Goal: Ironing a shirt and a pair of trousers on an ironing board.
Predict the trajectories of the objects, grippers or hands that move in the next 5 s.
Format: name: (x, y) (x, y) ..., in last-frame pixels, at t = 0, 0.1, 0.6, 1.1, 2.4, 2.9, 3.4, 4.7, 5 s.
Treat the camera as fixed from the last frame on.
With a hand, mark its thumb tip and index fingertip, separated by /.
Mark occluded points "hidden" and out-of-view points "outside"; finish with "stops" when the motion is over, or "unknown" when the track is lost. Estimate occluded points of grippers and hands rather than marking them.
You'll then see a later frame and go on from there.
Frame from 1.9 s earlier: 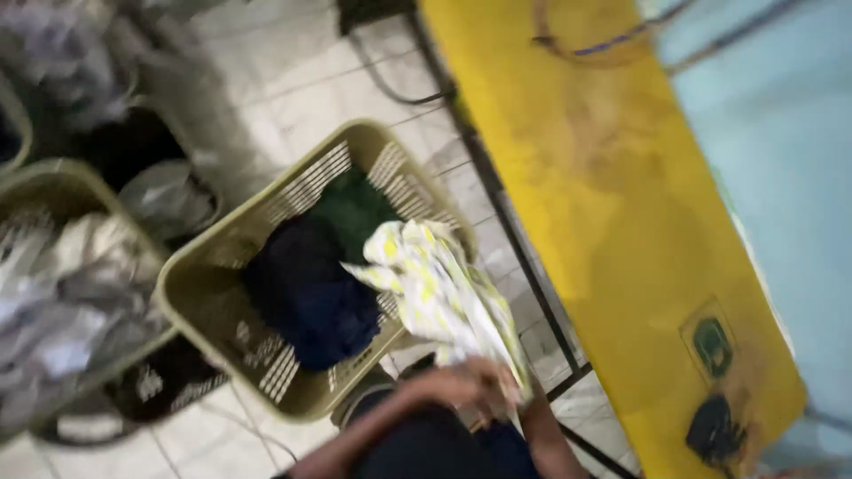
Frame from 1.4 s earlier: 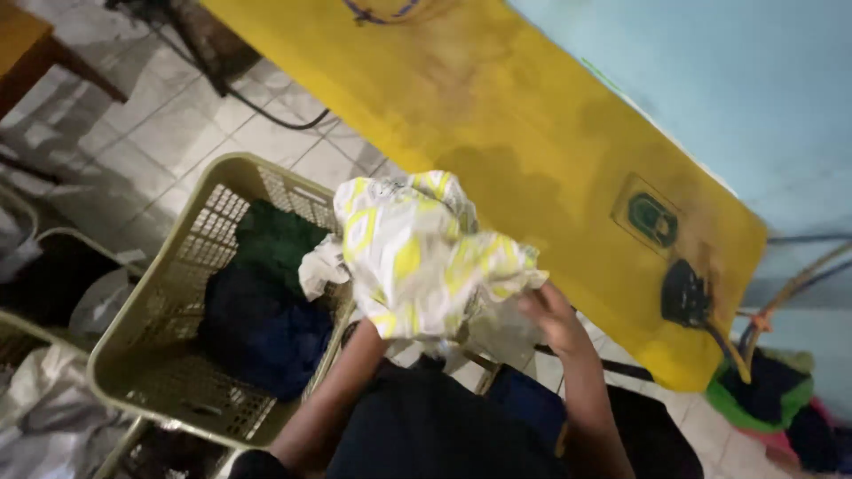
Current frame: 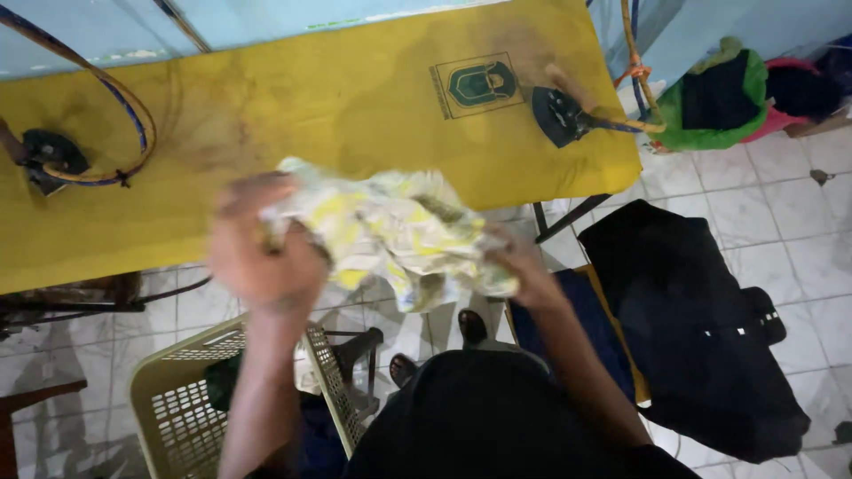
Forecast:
yellow and grey patterned shirt: (393, 233) (379, 235) (423, 228) (406, 221) (426, 217) (474, 145) (454, 150) (429, 149) (433, 123)
left hand: (281, 208)/(283, 188) (218, 231)/(215, 191) (235, 234)/(256, 212) (236, 246)/(255, 210) (284, 235)/(280, 228) (287, 228)/(255, 225) (168, 106)/(156, 77) (305, 251)/(315, 232) (420, 192)/(423, 168)
right hand: (496, 250)/(495, 221) (532, 217)/(526, 193) (615, 139)/(619, 104) (628, 139)/(645, 86) (650, 98)/(626, 73) unknown

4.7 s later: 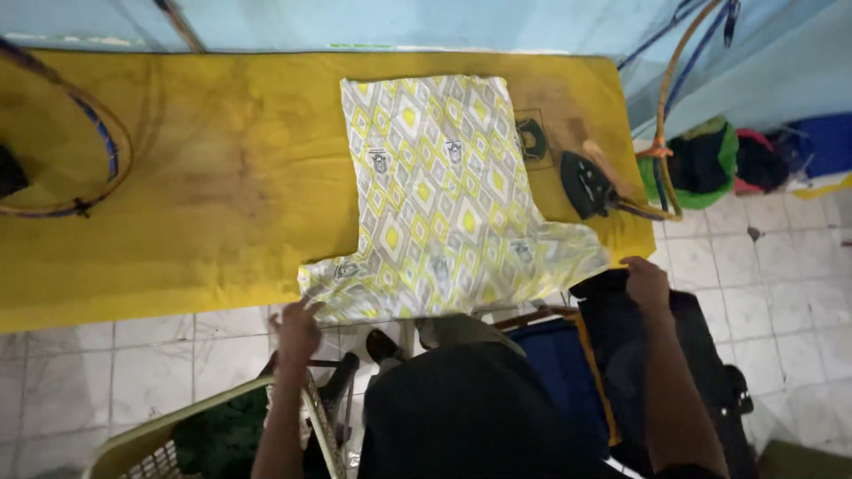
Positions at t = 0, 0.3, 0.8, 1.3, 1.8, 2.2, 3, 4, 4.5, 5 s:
yellow and grey patterned shirt: (443, 206) (448, 182) (443, 181) (456, 179) (462, 170) (464, 175) (481, 159) (445, 176) (455, 157) (444, 160)
left hand: (314, 320)/(324, 301) (435, 258)/(438, 232) (472, 145)/(473, 129) (509, 99)/(497, 95) (509, 102)/(514, 95) (518, 103)/(511, 98) (554, 71)/(549, 65) (396, 80)/(384, 62) (428, 104)/(428, 78) (412, 175)/(410, 144)
right hand: (626, 265)/(621, 257) (525, 240)/(523, 220) (537, 230)/(549, 216) (553, 232)/(551, 226) (555, 232)/(555, 224) (557, 230)/(559, 220) (565, 229)/(567, 215) (531, 110)/(533, 98) (510, 115)/(519, 94) (487, 196)/(482, 178)

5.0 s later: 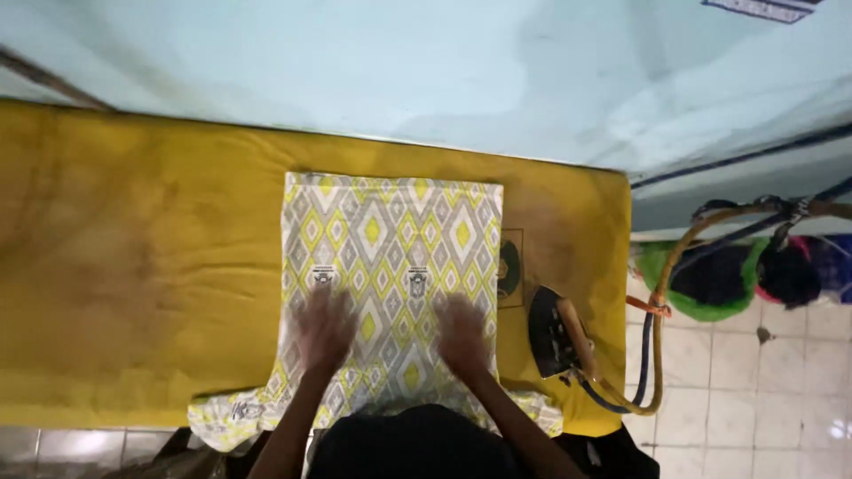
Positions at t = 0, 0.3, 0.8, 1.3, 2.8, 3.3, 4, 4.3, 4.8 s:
yellow and grey patterned shirt: (389, 293) (415, 300) (399, 340) (380, 352) (372, 314) (384, 345) (378, 319) (394, 329) (379, 315)
black iron with wooden handle: (559, 335) (574, 349) (550, 382) outside (309, 426) (364, 251) (381, 439) (414, 302) (423, 388)
left hand: (351, 315)/(343, 287) (323, 333)/(311, 312) (296, 415)/(280, 412) (292, 415)/(278, 419) (304, 363)/(267, 351) (278, 392)/(269, 384) (292, 369)/(282, 371) stops
right hand: (442, 327)/(436, 307) (545, 322)/(545, 306) (572, 340)/(581, 339) (364, 454)/(377, 429) (351, 401)/(365, 385) (388, 223)/(406, 216) (404, 423)/(417, 410) (425, 280)/(434, 272) (434, 363)/(418, 342)

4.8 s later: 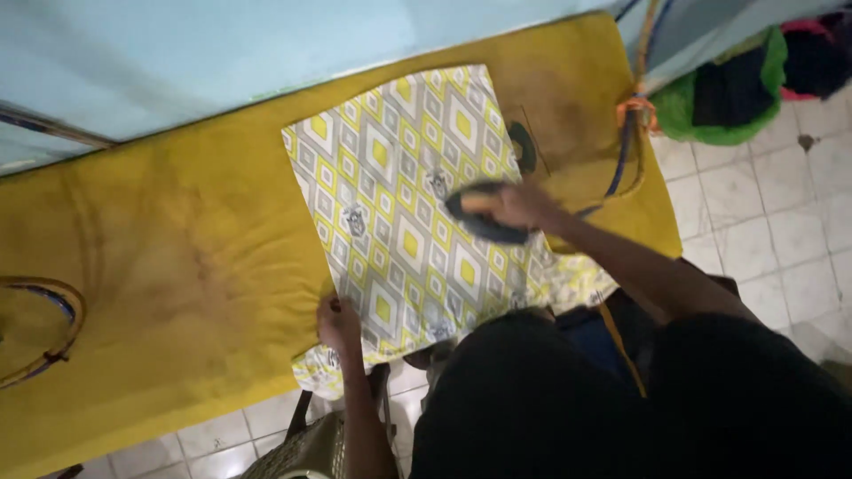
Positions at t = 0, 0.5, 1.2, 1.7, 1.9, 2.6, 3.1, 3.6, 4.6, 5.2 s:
yellow and grey patterned shirt: (413, 220) (422, 245) (429, 241) (428, 241) (417, 247) (443, 254) (466, 308) (375, 201) (443, 256) (427, 282)
black iron with wooden handle: (489, 212) (503, 229) (495, 210) (408, 343) (485, 312) (617, 177) (595, 146) stops
left hand: (343, 298)/(336, 298) (343, 292)/(335, 293) (348, 292)/(340, 293) (346, 299)/(338, 298) (343, 301)/(335, 302) (349, 265)/(331, 259) (321, 343)/(314, 327) (27, 320)/(8, 305) (403, 358)/(368, 342) (469, 314)/(464, 291)
right hand: (487, 211)/(465, 202) (511, 237)/(498, 233) (492, 194)/(495, 207) (414, 367)/(412, 361) (491, 340)/(493, 335) (607, 179)/(612, 152) (559, 198)/(555, 174) outside (549, 293)/(564, 270) (560, 232)/(570, 219)

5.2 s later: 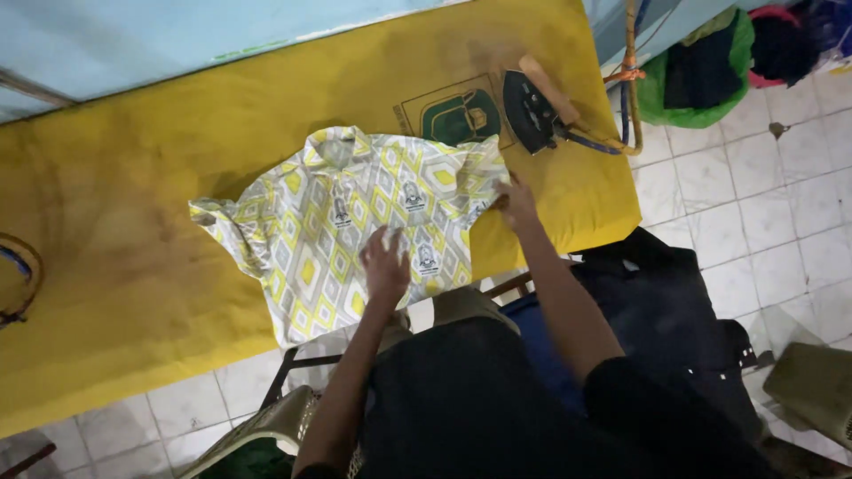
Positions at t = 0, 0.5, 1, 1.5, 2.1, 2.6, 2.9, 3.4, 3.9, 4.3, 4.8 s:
yellow and grey patterned shirt: (366, 226) (374, 210) (375, 185) (375, 182) (385, 185) (374, 204) (368, 222) (360, 220) (370, 214) stops
black iron with wooden handle: (535, 108) (535, 108) (535, 108) (535, 108) (555, 98) (453, 189) (424, 155) (482, 201) (516, 176) (529, 198) (529, 48)
left hand: (403, 255)/(398, 230) (432, 205)/(425, 182) (399, 122)/(375, 109) (449, 135)/(440, 115) (505, 193)/(507, 158) (360, 231)/(347, 212) (351, 245)/(338, 226) (349, 252)/(337, 232) (352, 254)/(341, 233) (355, 252)/(342, 231) (473, 261)/(482, 241)
right hand: (502, 182)/(513, 171) (487, 180)/(477, 164) (452, 139)/(438, 128) (482, 150)/(472, 130) (558, 74)/(571, 71) (450, 187)/(457, 178) (421, 144)/(434, 139) (485, 201)/(486, 192) (519, 174)/(530, 166) (536, 187)/(548, 199) (514, 134)/(511, 118)

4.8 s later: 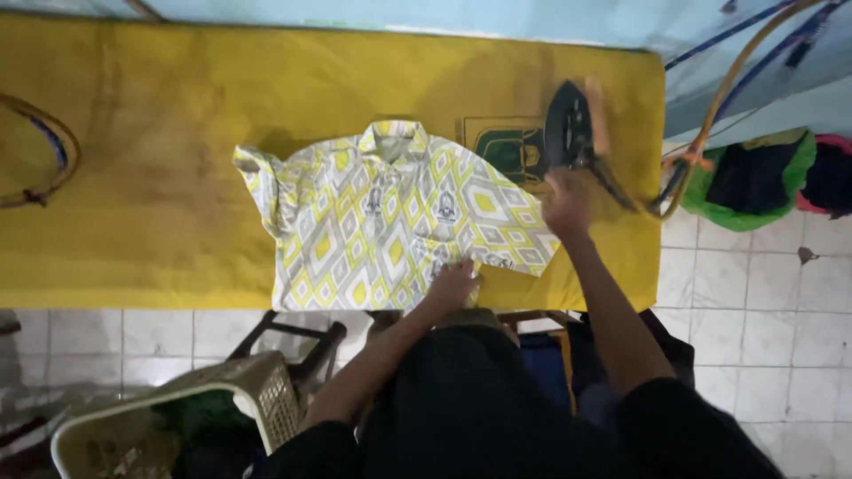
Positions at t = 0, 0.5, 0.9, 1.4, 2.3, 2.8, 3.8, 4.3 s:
yellow and grey patterned shirt: (389, 224) (455, 244) (464, 244) (465, 257) (470, 252) (467, 258) (470, 242) (452, 252)
black iron with wooden handle: (574, 126) (574, 126) (574, 126) (574, 126) (518, 173) (481, 203) (495, 197) (495, 197)
left hand: (467, 296)/(482, 279) (555, 342)/(563, 325) (521, 239)/(525, 212) (498, 247)/(497, 216) (394, 238)/(380, 218) (384, 232)/(360, 208) (371, 247)/(359, 245) (376, 226)/(357, 214)
right hand: (546, 192)/(549, 176) (635, 264)/(642, 257) (557, 214)/(542, 205) (483, 194)/(464, 178) (514, 174)/(537, 166) (478, 195)/(492, 179) (361, 186)/(350, 184) (387, 181)/(372, 175)

